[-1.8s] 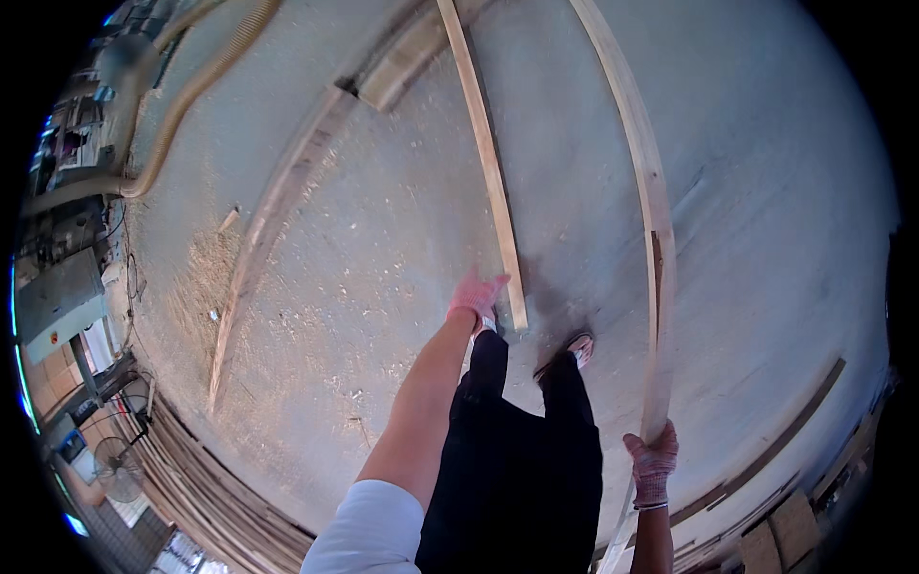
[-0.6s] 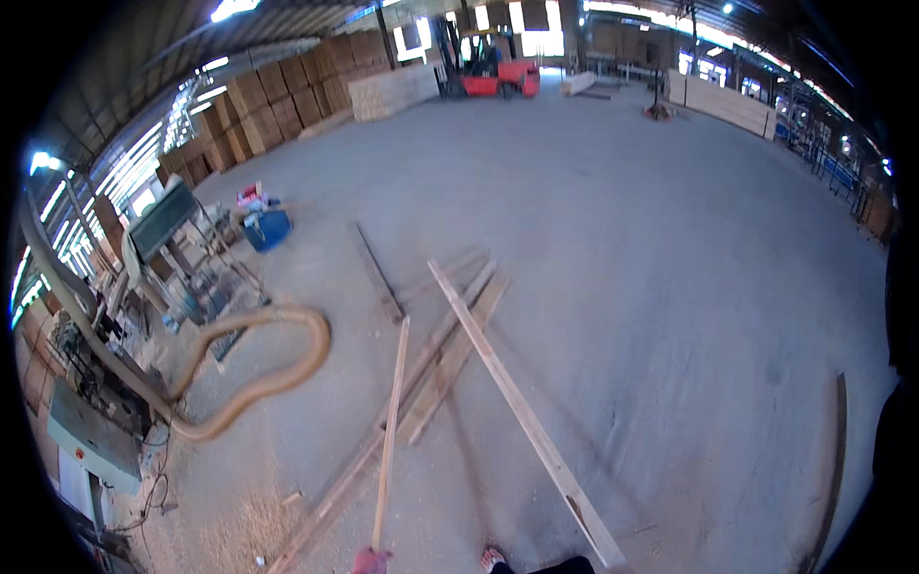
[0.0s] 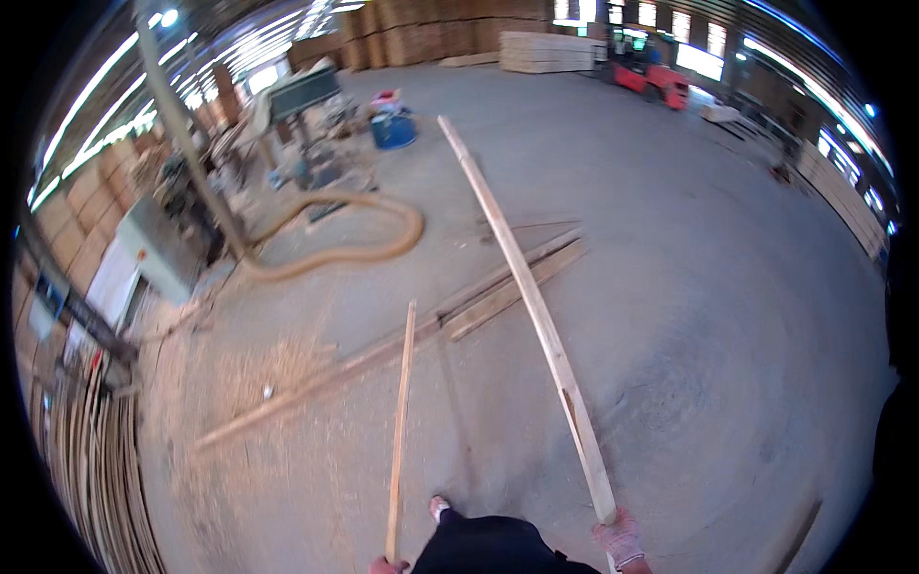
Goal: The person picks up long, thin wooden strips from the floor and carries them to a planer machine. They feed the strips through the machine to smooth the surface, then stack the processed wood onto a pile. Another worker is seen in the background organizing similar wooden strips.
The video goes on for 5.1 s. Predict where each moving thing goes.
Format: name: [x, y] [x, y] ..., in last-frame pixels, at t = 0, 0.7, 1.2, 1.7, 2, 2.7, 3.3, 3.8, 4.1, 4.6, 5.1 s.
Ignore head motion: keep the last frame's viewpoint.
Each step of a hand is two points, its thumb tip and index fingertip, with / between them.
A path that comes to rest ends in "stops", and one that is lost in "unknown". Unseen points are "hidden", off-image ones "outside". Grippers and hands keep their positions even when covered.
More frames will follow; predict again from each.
narrow wooden strip: [399, 448] [213, 484] [137, 499] [116, 491] [109, 462] [93, 397] [97, 352] [104, 318] [118, 297] [113, 324] [91, 306]
long wooden strip with a dark notch: [566, 385] [256, 464] [167, 456] [134, 444] [133, 441] [121, 400] [136, 345] [132, 308] [105, 296] [105, 296] [135, 300]
left hand: [407, 566]/[397, 568] outside outside outside [131, 535]/[133, 535] [100, 443]/[100, 444] [100, 403]/[101, 404] [101, 367]/[101, 367] [102, 342]/[102, 338] [109, 308]/[108, 304] [132, 314]/[129, 319]
right hand: [594, 530]/[606, 512] outside [224, 553]/[227, 551] [160, 519]/[165, 509] [158, 529]/[161, 516] [122, 474]/[125, 467] [131, 408]/[135, 408] [128, 345]/[132, 345] [97, 311]/[93, 300] [101, 341]/[103, 331] [95, 326]/[95, 324]

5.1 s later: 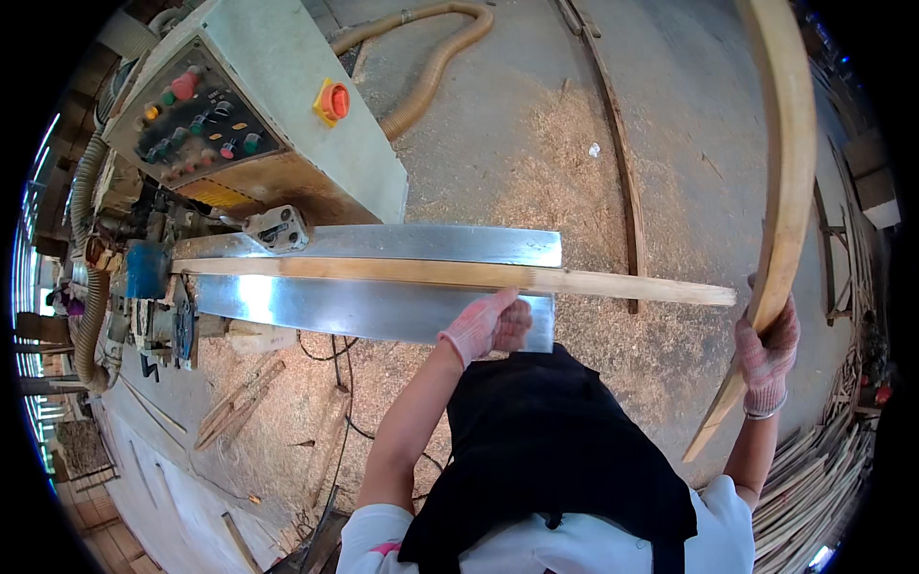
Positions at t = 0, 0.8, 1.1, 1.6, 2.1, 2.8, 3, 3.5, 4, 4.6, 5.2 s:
narrow wooden strip: [790, 201] [722, 69] outside [371, 55] [359, 254] [358, 265] [330, 263] [350, 266] [447, 277] [499, 285] [506, 273]
long wooden strip with a dark notch: [452, 273] [283, 263] [191, 264] stops
left hand: [513, 289]/[521, 311] [264, 265]/[271, 268] [273, 171]/[232, 162] [267, 158]/[244, 140] [327, 267]/[336, 253] [301, 268]/[307, 265] [289, 266]/[295, 263] [286, 270]/[291, 278] [284, 272]/[288, 277] [409, 269]/[429, 268] [441, 274]/[470, 256]
right hand: [743, 322]/[764, 278] [569, 344]/[636, 277] [499, 315]/[555, 230] [559, 301]/[574, 251] [539, 322]/[533, 291] [493, 299]/[487, 264] [462, 293]/[460, 262] [429, 305]/[429, 272] [628, 322]/[632, 321] [792, 302]/[784, 302] [778, 290]/[772, 296]

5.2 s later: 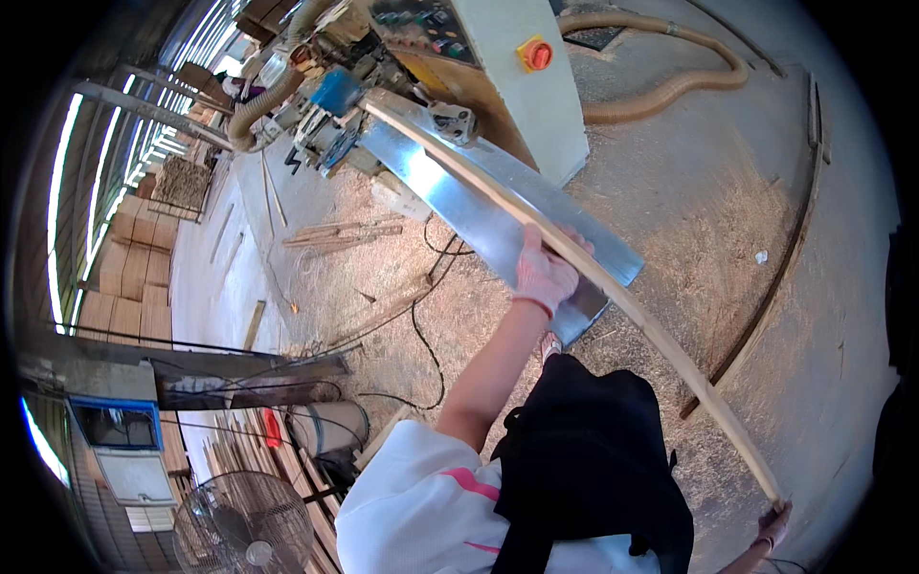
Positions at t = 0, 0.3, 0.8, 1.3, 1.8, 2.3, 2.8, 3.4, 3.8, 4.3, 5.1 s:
narrow wooden strip: [592, 270] [608, 273] [601, 268] [610, 300] [581, 257] [577, 262] [555, 233] [529, 221] [486, 190] [420, 137] [374, 113]
left hand: [530, 221]/[560, 224] [519, 198]/[533, 204] [527, 196]/[539, 202] [563, 247]/[577, 255] [524, 204]/[536, 221] [564, 252]/[555, 265] [438, 36]/[418, 28] [552, 247]/[516, 207] [523, 226]/[486, 197] [439, 153]/[418, 136] [336, 157]/[325, 155]
right hand: [790, 503]/[782, 502] [799, 460]/[787, 470] [805, 469]/[796, 466] [790, 532]/[792, 529] [790, 503]/[784, 503] [781, 496]/[773, 497] [773, 494]/[766, 507] [732, 450]/[734, 453] [652, 352]/[662, 344] [526, 220]/[542, 228] [396, 128]/[407, 132]

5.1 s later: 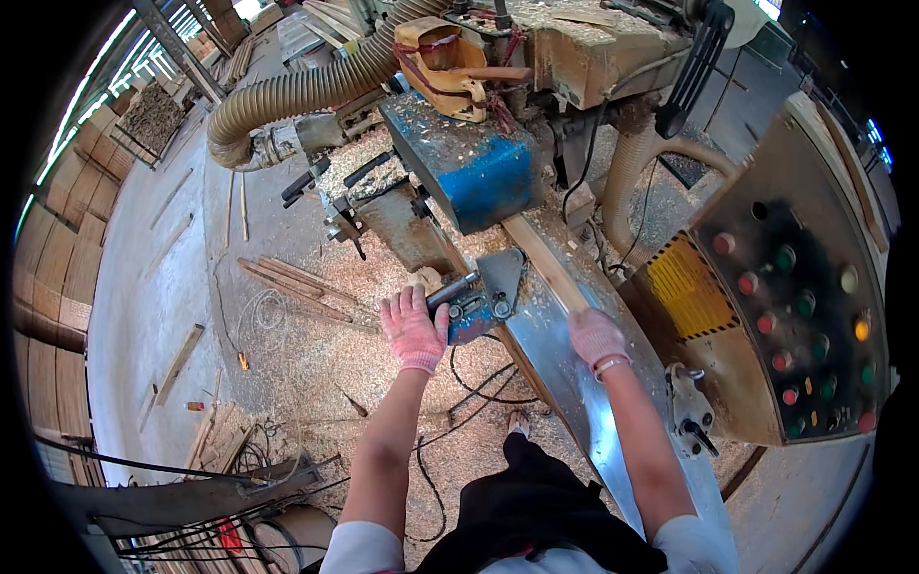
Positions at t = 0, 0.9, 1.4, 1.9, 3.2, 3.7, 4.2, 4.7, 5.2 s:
wooden-handled brush: [488, 73] [529, 55] [576, 265] [716, 422] [486, 75] [486, 75] [486, 75] [486, 75] hidden
left hand: [445, 306]/[419, 285] [455, 306]/[433, 283] [460, 308]/[439, 283] [455, 309]/[432, 284] [444, 334]/[416, 304] outside [296, 415]/[305, 412] [298, 438]/[313, 440] [248, 385]/[255, 388]
right hand: [576, 318]/[584, 327] [542, 24]/[536, 32] [627, 269]/[620, 264] [769, 412]/[767, 400] [351, 417]/[341, 402] [531, 441]/[538, 440] [313, 351]/[319, 350] [378, 316]/[387, 312] [302, 312]/[313, 311]

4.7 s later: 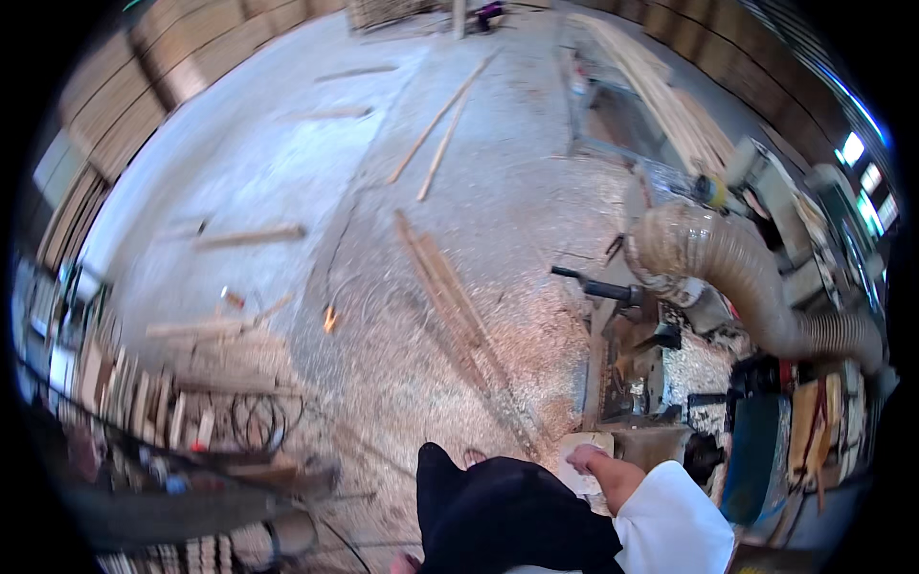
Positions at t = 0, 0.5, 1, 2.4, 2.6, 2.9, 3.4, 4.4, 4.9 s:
pair of planed wooden strips: hidden hidden hidden [651, 101] [651, 101] [632, 77] [628, 65] [600, 45] [577, 29]
left hand: [394, 510]/[403, 515] [362, 410]/[368, 418] [335, 259]/[335, 266] [524, 75]/[525, 80] [542, 74]/[543, 80] [485, 85]/[483, 86] [527, 47]/[522, 51] [512, 54]/[510, 59] [573, 40]/[575, 41]
right hand: [567, 467]/[574, 466] [497, 403]/[505, 405] [490, 267]/[490, 272] [597, 97]/[600, 101] [627, 97]/[632, 101] [650, 112]/[660, 113] [632, 78]/[638, 78] [603, 59]/[607, 61] [577, 38]/[579, 41]

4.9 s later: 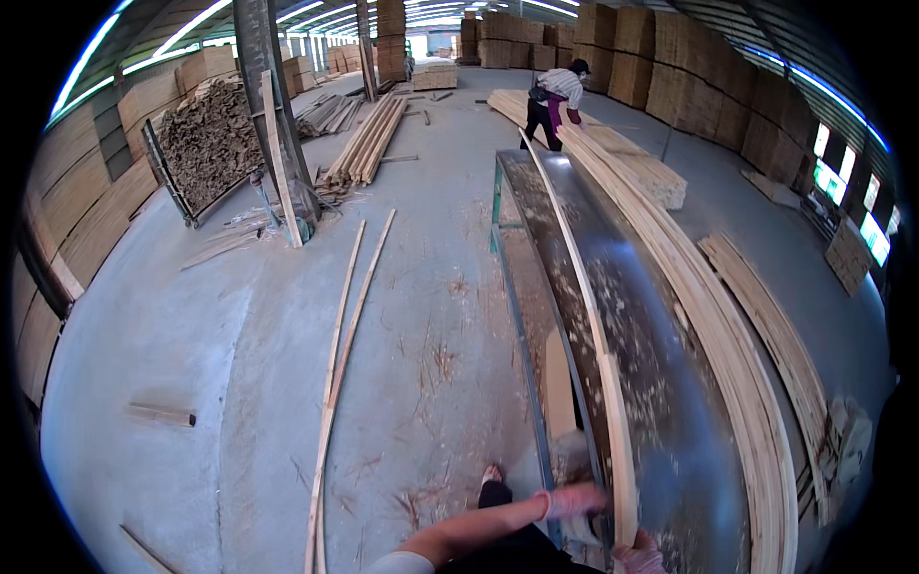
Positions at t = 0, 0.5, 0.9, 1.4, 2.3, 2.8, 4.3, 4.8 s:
pair of planed wooden strips: [607, 366] [537, 208] [510, 167] [500, 138] [467, 119] [474, 111] [459, 105] [454, 103]
left hand: [597, 519]/[603, 515] [537, 378]/[546, 383] [499, 297]/[508, 304] [492, 190]/[493, 197] [451, 167]/[457, 170] [472, 125]/[480, 129] [462, 106]/[461, 111] [458, 106]/[458, 110]
right hand: [615, 546]/[621, 532] [576, 317]/[580, 318] [539, 234]/[545, 237] [523, 174]/[525, 181] [476, 137]/[479, 142] [472, 124]/[473, 129] [456, 111]/[457, 115] [450, 106]/[452, 111]

